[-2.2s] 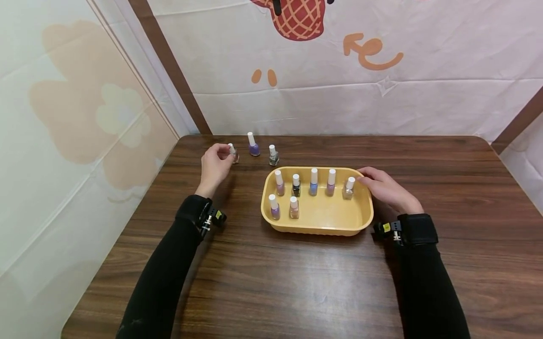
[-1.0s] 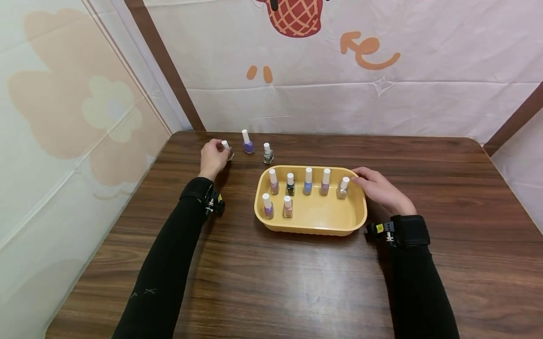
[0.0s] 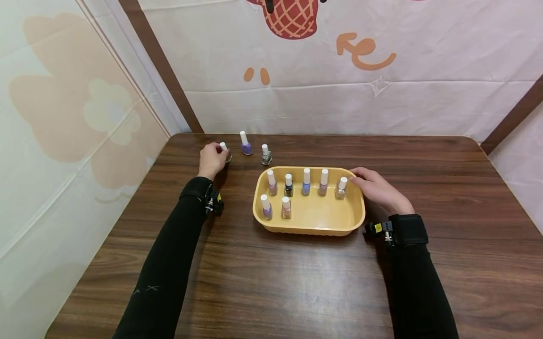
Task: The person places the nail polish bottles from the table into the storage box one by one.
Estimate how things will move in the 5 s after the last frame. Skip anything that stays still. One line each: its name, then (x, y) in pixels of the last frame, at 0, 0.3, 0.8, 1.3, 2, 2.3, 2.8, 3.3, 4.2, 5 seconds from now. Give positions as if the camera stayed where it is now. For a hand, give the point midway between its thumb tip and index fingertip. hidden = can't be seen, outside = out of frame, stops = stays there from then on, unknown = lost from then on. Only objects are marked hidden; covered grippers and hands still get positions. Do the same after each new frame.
champagne glitter nail polish bottle: (226, 153) (225, 152) (226, 153) (225, 153) (227, 149) (230, 149) (238, 148) (251, 148) (268, 153) (286, 168)
left hand: (215, 150) (214, 150) (214, 150) (213, 150) (216, 147) (218, 147) (225, 147) (239, 148) (258, 153) (273, 167)

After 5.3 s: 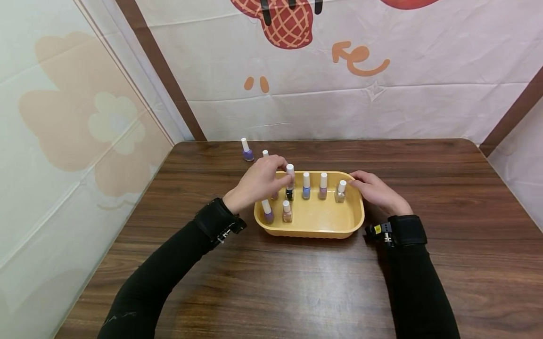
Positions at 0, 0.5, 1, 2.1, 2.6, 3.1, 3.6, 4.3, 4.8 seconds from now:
champagne glitter nail polish bottle: (291, 177) (301, 185) (304, 193) (307, 209) stops
left hand: (280, 175) (289, 183) (294, 191) (294, 207) (293, 208) (294, 208) (295, 207) (292, 183) (269, 163)

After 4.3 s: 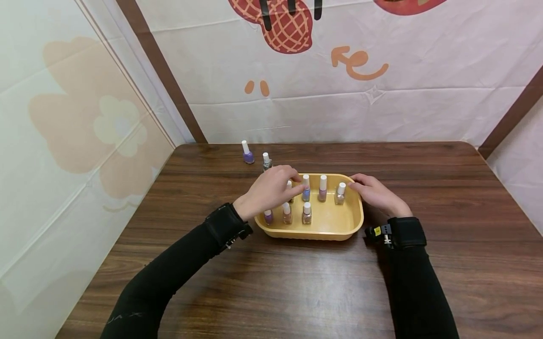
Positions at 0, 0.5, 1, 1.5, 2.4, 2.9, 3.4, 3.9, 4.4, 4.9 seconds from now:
left hand: (292, 186) (269, 165) (250, 156) (250, 157) (256, 161) stops

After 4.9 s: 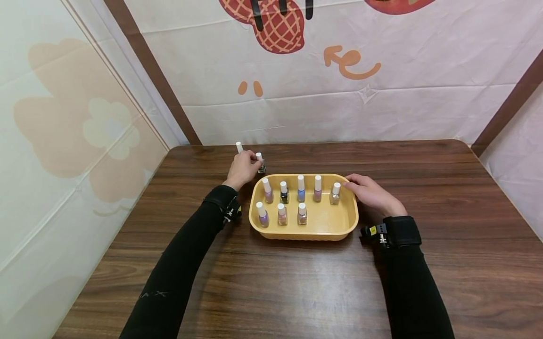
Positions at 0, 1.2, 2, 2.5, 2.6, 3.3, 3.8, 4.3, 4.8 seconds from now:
gray-green glitter nail polish bottle: (260, 163) (263, 161) (271, 160) (276, 161) (277, 162) (286, 166) (294, 170) (301, 177) (310, 183)
left hand: (249, 161) (252, 159) (259, 158) (263, 160) (265, 160) (274, 165) (282, 169) (289, 175) (296, 181)

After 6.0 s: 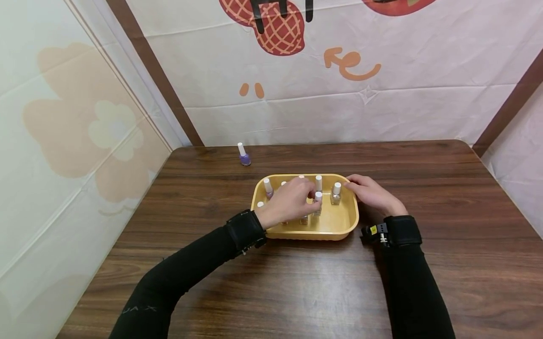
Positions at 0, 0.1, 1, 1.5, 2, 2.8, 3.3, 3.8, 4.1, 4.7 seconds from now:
left hand: (304, 201) (305, 202) (306, 209) (306, 210) (308, 209) (301, 188) (265, 161) (243, 156) (232, 154) (229, 153)

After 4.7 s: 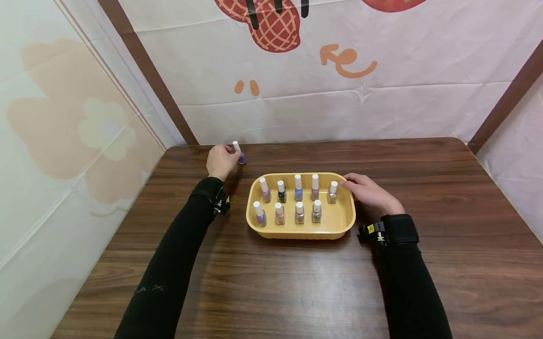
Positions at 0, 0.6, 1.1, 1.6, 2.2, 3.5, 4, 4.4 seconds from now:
purple nail polish bottle: (239, 153) (241, 152) (241, 152) (241, 152) (242, 152) (249, 147) (256, 144) (265, 143)
left hand: (224, 152) (228, 152) (229, 153) (228, 153) (229, 154) (238, 150) (246, 149) (255, 149)

